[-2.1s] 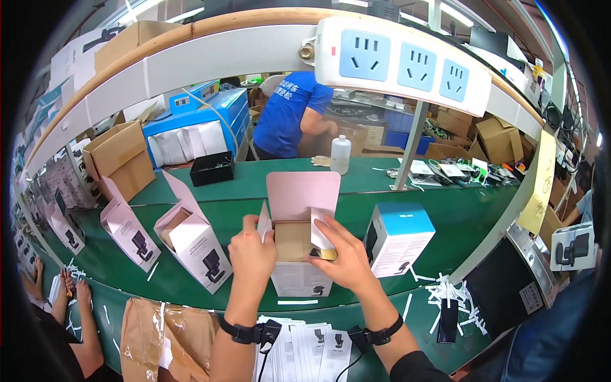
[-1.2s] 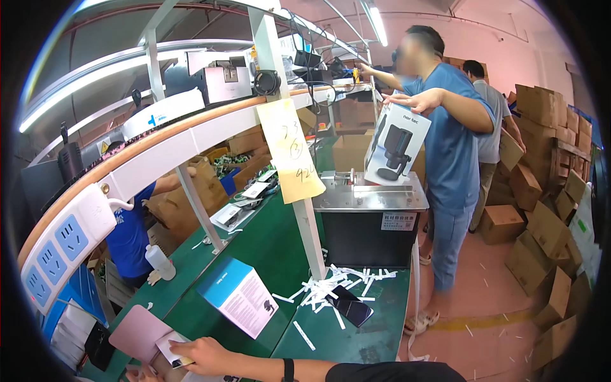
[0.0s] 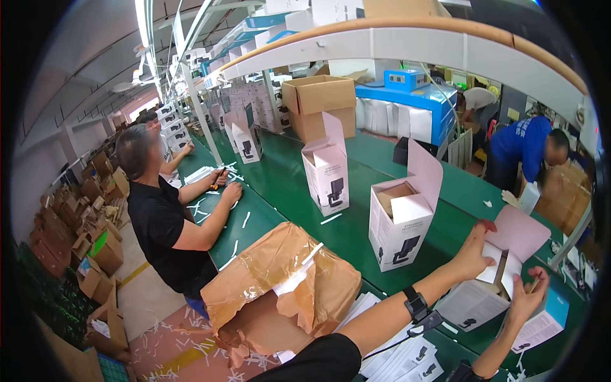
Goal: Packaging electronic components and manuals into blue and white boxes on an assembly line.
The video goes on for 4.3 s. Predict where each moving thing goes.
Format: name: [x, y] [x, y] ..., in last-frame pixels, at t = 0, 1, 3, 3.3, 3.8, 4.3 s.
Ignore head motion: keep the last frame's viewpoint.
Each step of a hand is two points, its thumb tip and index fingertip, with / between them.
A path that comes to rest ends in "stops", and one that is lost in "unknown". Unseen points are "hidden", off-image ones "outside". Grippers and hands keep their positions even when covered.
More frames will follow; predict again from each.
blue and white product box: [480, 289] [479, 298] [499, 296] [496, 289] [498, 292] [493, 301]
small yellow and black cutter: hidden hidden hidden [505, 316] [508, 307] [498, 286]
left hand: [488, 263]/[491, 223] [490, 294]/[495, 261] [489, 301]/[495, 292] [474, 284]/[481, 277] [490, 283]/[489, 278] [462, 294]/[467, 289]
right hand: [517, 276]/[530, 270] [524, 303]/[524, 301] [502, 322]/[514, 314] [494, 308]/[511, 299] [501, 302]/[513, 296] [508, 313]/[514, 308]

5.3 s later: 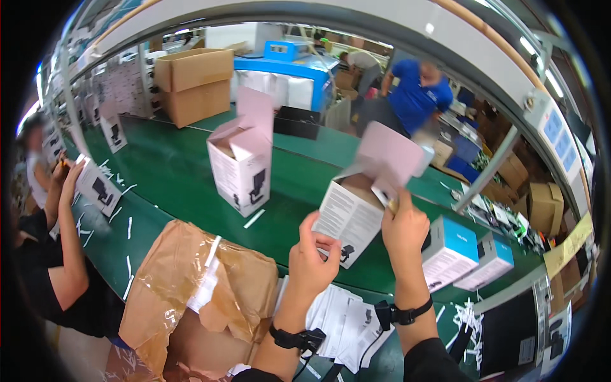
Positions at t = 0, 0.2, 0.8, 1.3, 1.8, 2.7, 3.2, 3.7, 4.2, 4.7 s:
blue and white product box: [351, 212] [343, 216] [353, 218] [356, 222] [372, 225] [375, 222] [376, 222] [383, 224] [380, 226] [369, 208]
white instruction manual: hidden hidden hidden [363, 313] [347, 245] [332, 147] [368, 155] hidden hidden hidden
small yellow and black cutter: [391, 204] [386, 202] [367, 195] [400, 212] [393, 213] [395, 217] [416, 223] [416, 223] [398, 224] [378, 225]
left hand: [338, 244]/[316, 216] [341, 289]/[315, 236] [359, 339]/[368, 307] [352, 319]/[359, 297] [345, 243]/[340, 228] [328, 170]/[324, 146] [367, 161]/[363, 116] [362, 189]/[368, 153] [371, 222]/[382, 200] [356, 184]/[356, 146]
right hand: [380, 206]/[397, 190] [378, 201]/[403, 181] [366, 203]/[383, 199] [392, 213]/[405, 199] [387, 216]/[397, 201] [393, 216]/[398, 211] [408, 219]/[413, 213] [410, 219]/[415, 215] [393, 228]/[416, 199] [381, 231]/[382, 219]

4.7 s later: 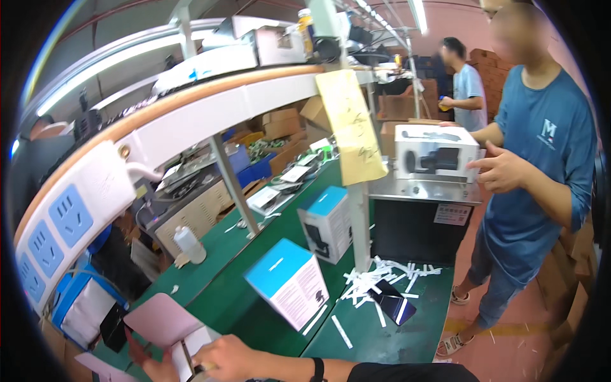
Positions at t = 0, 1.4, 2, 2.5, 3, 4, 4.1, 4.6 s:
blue and white product box: [191, 353] [215, 356] [218, 359] [226, 362] [232, 361] [233, 354] [241, 348] [249, 340]
left hand: [167, 348]/[134, 328] [213, 376]/[187, 369] [194, 373]/[176, 364] [189, 375]/[176, 366] [206, 381]/[195, 372] [243, 374]/[233, 373] [239, 363]/[232, 362] [241, 350]/[236, 343]
right hand: [209, 366]/[199, 358] [242, 364]/[223, 335] [225, 357]/[211, 336] [218, 357]/[215, 344] [231, 358]/[222, 347] [263, 369]/[251, 355] [256, 355]/[250, 342] [260, 331]/[255, 317]

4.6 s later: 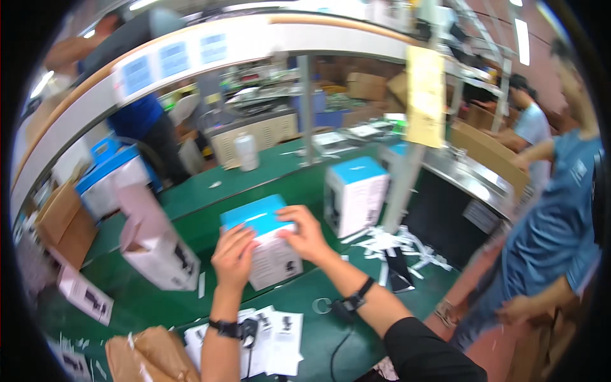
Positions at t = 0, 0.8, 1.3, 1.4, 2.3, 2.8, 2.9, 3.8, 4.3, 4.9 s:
blue and white product box: [263, 242] [276, 228] [290, 224] stops
blue and white product box: [160, 250] [160, 250] [160, 250] [160, 250] [165, 254] [190, 265] [192, 263] [201, 260] [207, 258] [205, 256]
white instruction manual: [284, 343] [284, 343] [284, 343] [293, 345] [290, 335] [286, 333] [284, 335] [251, 333] [170, 231] hidden
left hand: [252, 244]/[252, 235] [263, 230]/[263, 214] [291, 326]/[271, 300] [297, 342]/[277, 316] [302, 344]/[282, 318] [294, 343]/[280, 317] [293, 344]/[276, 317] [235, 353]/[233, 340] [174, 239]/[160, 227] [171, 246]/[140, 228]
right hand: [278, 234]/[280, 220] [315, 286]/[309, 283] [315, 288]/[307, 285] [315, 289]/[308, 287] [164, 234]/[178, 217] [202, 215]/[209, 208] [207, 222]/[213, 213] [205, 250]/[212, 232] [216, 235]/[230, 213] [218, 239]/[228, 215]

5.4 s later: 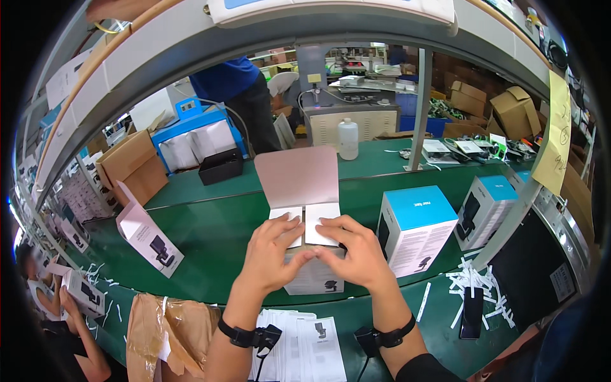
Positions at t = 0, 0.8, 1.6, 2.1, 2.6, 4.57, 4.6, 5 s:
blue and white product box: [308, 248] [318, 243] [320, 245] [327, 246] [333, 236] [383, 237] stops
left hand: [300, 244]/[300, 228] [308, 255]/[295, 230] [297, 236]/[299, 226] [333, 268]/[320, 245] [336, 258]/[328, 244] [324, 336]/[305, 296] [324, 341]/[307, 301] [322, 326]/[316, 303]
right hand: [322, 245]/[322, 228] [345, 257]/[338, 224] [344, 237]/[346, 220] [363, 255]/[354, 242] [369, 241]/[359, 231] [390, 262]/[390, 253] [378, 262]/[378, 254] [277, 271]/[273, 268]

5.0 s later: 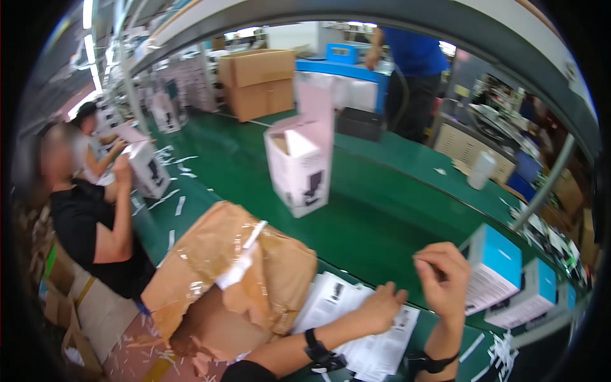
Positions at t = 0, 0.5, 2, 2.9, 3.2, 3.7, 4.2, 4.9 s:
blue and white product box: [298, 167] [298, 167] [415, 219] [405, 217] [413, 220] [418, 229] [416, 226] [426, 231]
white instruction manual: [390, 342] [378, 302] [375, 271] [431, 146] hidden hidden hidden hidden
left hand: [390, 324]/[399, 301] [394, 288]/[398, 269] [367, 240]/[373, 235] [401, 144]/[409, 127] [392, 176]/[397, 152] [415, 208]/[415, 203] [411, 198]/[404, 160] [419, 228]/[414, 204]
right hand: [422, 264]/[422, 259] [418, 241]/[421, 235] [453, 218]/[456, 221] [431, 217]/[436, 212] [436, 219]/[441, 214] [432, 223]/[438, 209] [441, 214]/[456, 197] [435, 243]/[451, 221]

